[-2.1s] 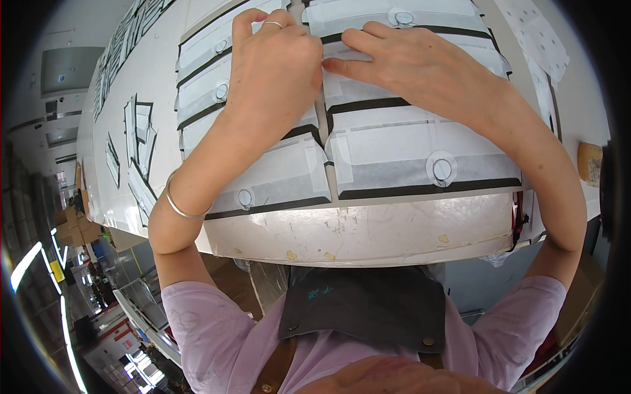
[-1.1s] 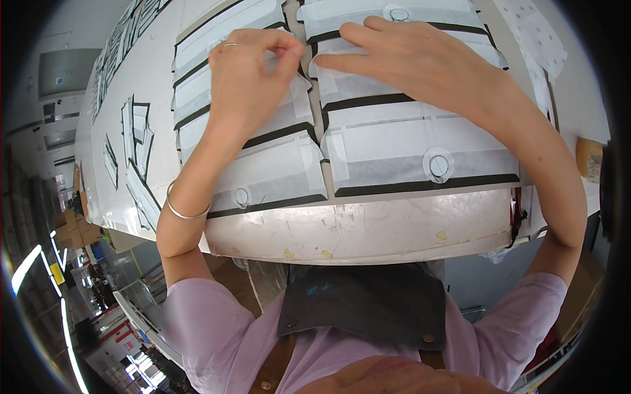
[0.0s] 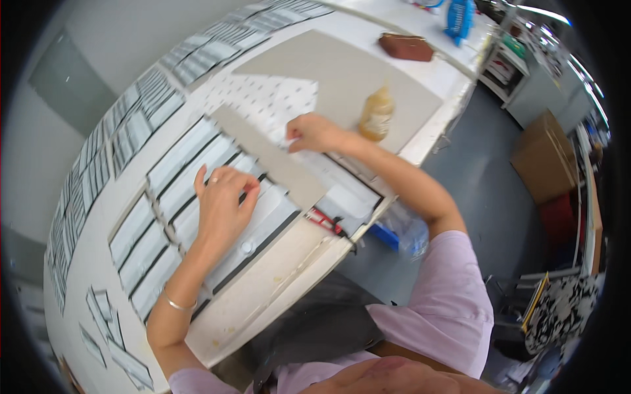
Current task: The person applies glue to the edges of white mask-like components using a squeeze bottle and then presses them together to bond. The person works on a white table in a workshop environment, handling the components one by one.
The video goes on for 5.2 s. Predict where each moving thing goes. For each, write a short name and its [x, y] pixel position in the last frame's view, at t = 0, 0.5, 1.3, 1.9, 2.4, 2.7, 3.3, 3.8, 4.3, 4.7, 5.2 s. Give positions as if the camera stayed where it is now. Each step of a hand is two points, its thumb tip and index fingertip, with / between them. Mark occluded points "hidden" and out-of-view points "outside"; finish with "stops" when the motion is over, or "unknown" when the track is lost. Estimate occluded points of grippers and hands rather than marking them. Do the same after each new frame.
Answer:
bunch of white tape strips: hidden [282, 130] [286, 117] [263, 118] [146, 256] [142, 328] [158, 300] [153, 276] [148, 253] [146, 232] [151, 224]
white tape strip: hidden hidden hidden [291, 117] [244, 139] [189, 183] [173, 215] [175, 224] stops
left hand: [252, 191]/[252, 189] [285, 140]/[279, 137] [291, 119]/[289, 119] [263, 112]/[269, 117] [147, 254]/[158, 257] [142, 327]/[149, 324] [157, 304]/[157, 297] [165, 263]/[164, 256] [171, 261]/[170, 258] [149, 238]/[161, 242] [152, 230]/[167, 233]
right hand: [290, 152]/[290, 137] [284, 127]/[288, 125] [301, 103]/[303, 104] [297, 107]/[299, 108] [243, 131]/[246, 129] [181, 190]/[188, 187] [163, 218]/[170, 211] [163, 223]/[168, 219] [165, 220]/[168, 214] [146, 225]/[153, 223] [155, 221]/[159, 219]

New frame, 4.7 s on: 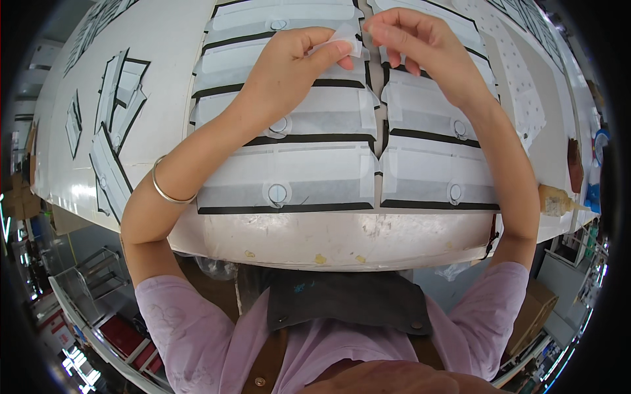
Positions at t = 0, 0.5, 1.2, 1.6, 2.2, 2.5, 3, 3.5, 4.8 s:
bunch of white tape strips: [345, 39] [360, 38] hidden hidden hidden hidden hidden hidden hidden
white tape strip: hidden hidden [353, 20] [352, 19] [353, 2] [358, 4] [351, 18] stops
left hand: [351, 52]/[345, 68] [363, 48]/[363, 66] [323, 21]/[328, 20] [319, 43]/[335, 37] [322, 42]/[328, 45] [320, 19]/[329, 14] [314, 27]/[332, 18] [320, 31]/[325, 29] [359, 29]/[361, 29]
right hand: [370, 36]/[373, 43] [379, 44]/[378, 46] [356, 10]/[361, 12] [355, 7]/[356, 8] outside outside [355, 3]/[354, 3] outside [371, 1]/outside

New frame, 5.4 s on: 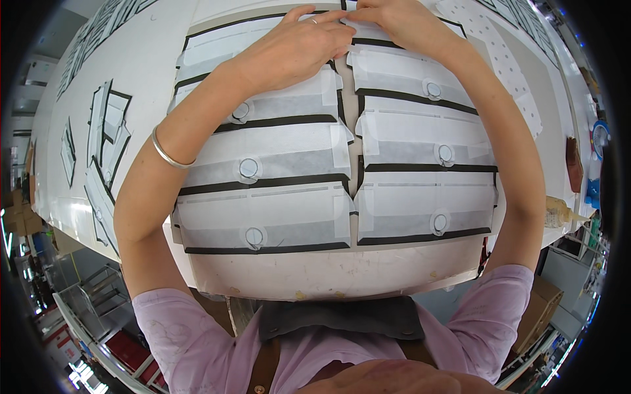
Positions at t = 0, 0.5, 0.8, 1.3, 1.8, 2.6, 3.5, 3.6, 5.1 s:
white tape strip: hidden hidden hidden hidden [299, 53] [200, 218] [198, 212] [198, 212] [180, 213]
left hand: [339, 47]/[328, 49] [311, 23]/[316, 18] [288, 66]/[290, 66] [295, 73]/[293, 81] [293, 68]/[299, 71] [166, 248]/[162, 237] [197, 235]/[183, 216] [189, 225]/[177, 211] [139, 196]/[143, 193]
right hand: [371, 23]/[354, 18] [367, 18]/[356, 10] [334, 32]/[330, 25] [338, 29]/[332, 22] [346, 40]/[327, 36] [194, 214]/[208, 205] [220, 199]/[201, 199] [220, 200]/[201, 199] [406, 177]/[398, 159]

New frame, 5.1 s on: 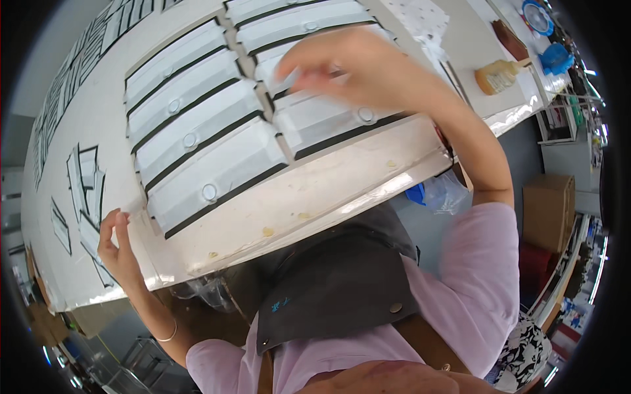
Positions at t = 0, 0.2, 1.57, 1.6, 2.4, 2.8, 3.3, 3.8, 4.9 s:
bunch of white tape strips: hidden hidden [400, 82] [403, 85] hidden hidden hidden [359, 74] [382, 82]
left hand: [122, 214]/[125, 214] [127, 196]/[129, 196] [390, 61]/[381, 66] [392, 68]/[383, 71] [397, 128]/[393, 125] [397, 136]/[388, 128] [411, 120]/[402, 116] [359, 65]/[343, 67] [385, 73]/[373, 71]
right hand: [301, 84]/[289, 77] [431, 38]/[430, 29] [402, 73]/[391, 52] [400, 79]/[389, 58] [402, 84]/[408, 81] [402, 82]/[407, 80] [412, 56]/[411, 51] [361, 51]/[356, 41] [380, 35]/[383, 38]

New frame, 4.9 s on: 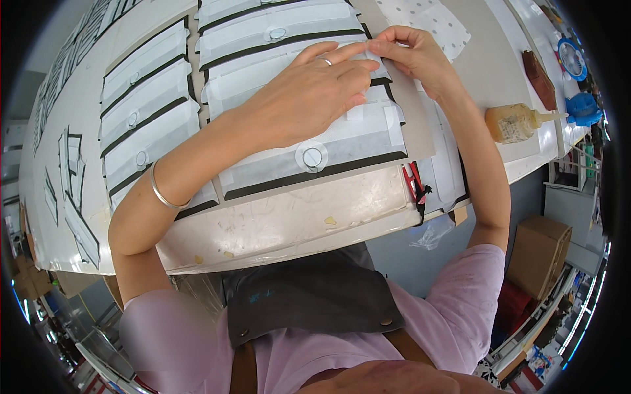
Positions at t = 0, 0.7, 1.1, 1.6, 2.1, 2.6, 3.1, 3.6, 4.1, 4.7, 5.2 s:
bunch of white tape strips: [355, 111] [354, 78] [358, 4] outside hidden hidden hidden hidden hidden hidden hidden
left hand: [360, 100]/[347, 95] [357, 71]/[343, 70] outside/[351, 12] outside [338, 35]/[337, 12] [350, 57]/[352, 28] [348, 45]/[346, 22] [333, 13]/outside [330, 5]/outside [340, 16]/outside [344, 0]/outside
right hand: [369, 47]/[375, 50] [386, 24]/[385, 24] [380, 4]/[371, 7] outside [357, 17]/[360, 16] [355, 17]/[359, 17] [405, 21]/[414, 20] outside outside outside outside

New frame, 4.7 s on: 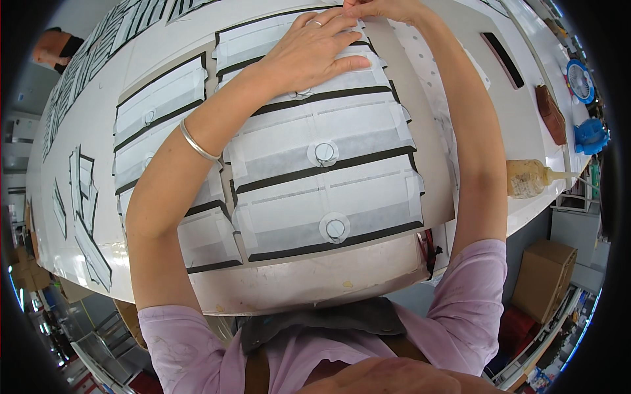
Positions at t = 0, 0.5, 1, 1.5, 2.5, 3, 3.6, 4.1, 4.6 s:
white tape strip: hidden hidden hidden hidden [163, 198] [134, 204] [129, 205] [131, 215] [131, 215]
white tape strip: hidden hidden hidden hidden [197, 241] [130, 247] [144, 229] [135, 225] [120, 202]
left hand: [364, 65]/[356, 35] [368, 46]/[357, 23] [376, 67]/[373, 30] [445, 115]/[441, 98] [198, 249]/[198, 239] [129, 252]/[127, 246] [142, 233]/[139, 234] [132, 232]/[132, 226] [122, 210]/[128, 210]
right hand: [344, 16]/[348, 17] [428, 25]/[432, 20] [439, 85]/[444, 82] [456, 106]/[469, 107] [155, 186]/[171, 176] [128, 199]/[138, 191] [135, 193]/[130, 188] [135, 190]/[125, 186] [115, 195]/[122, 186]

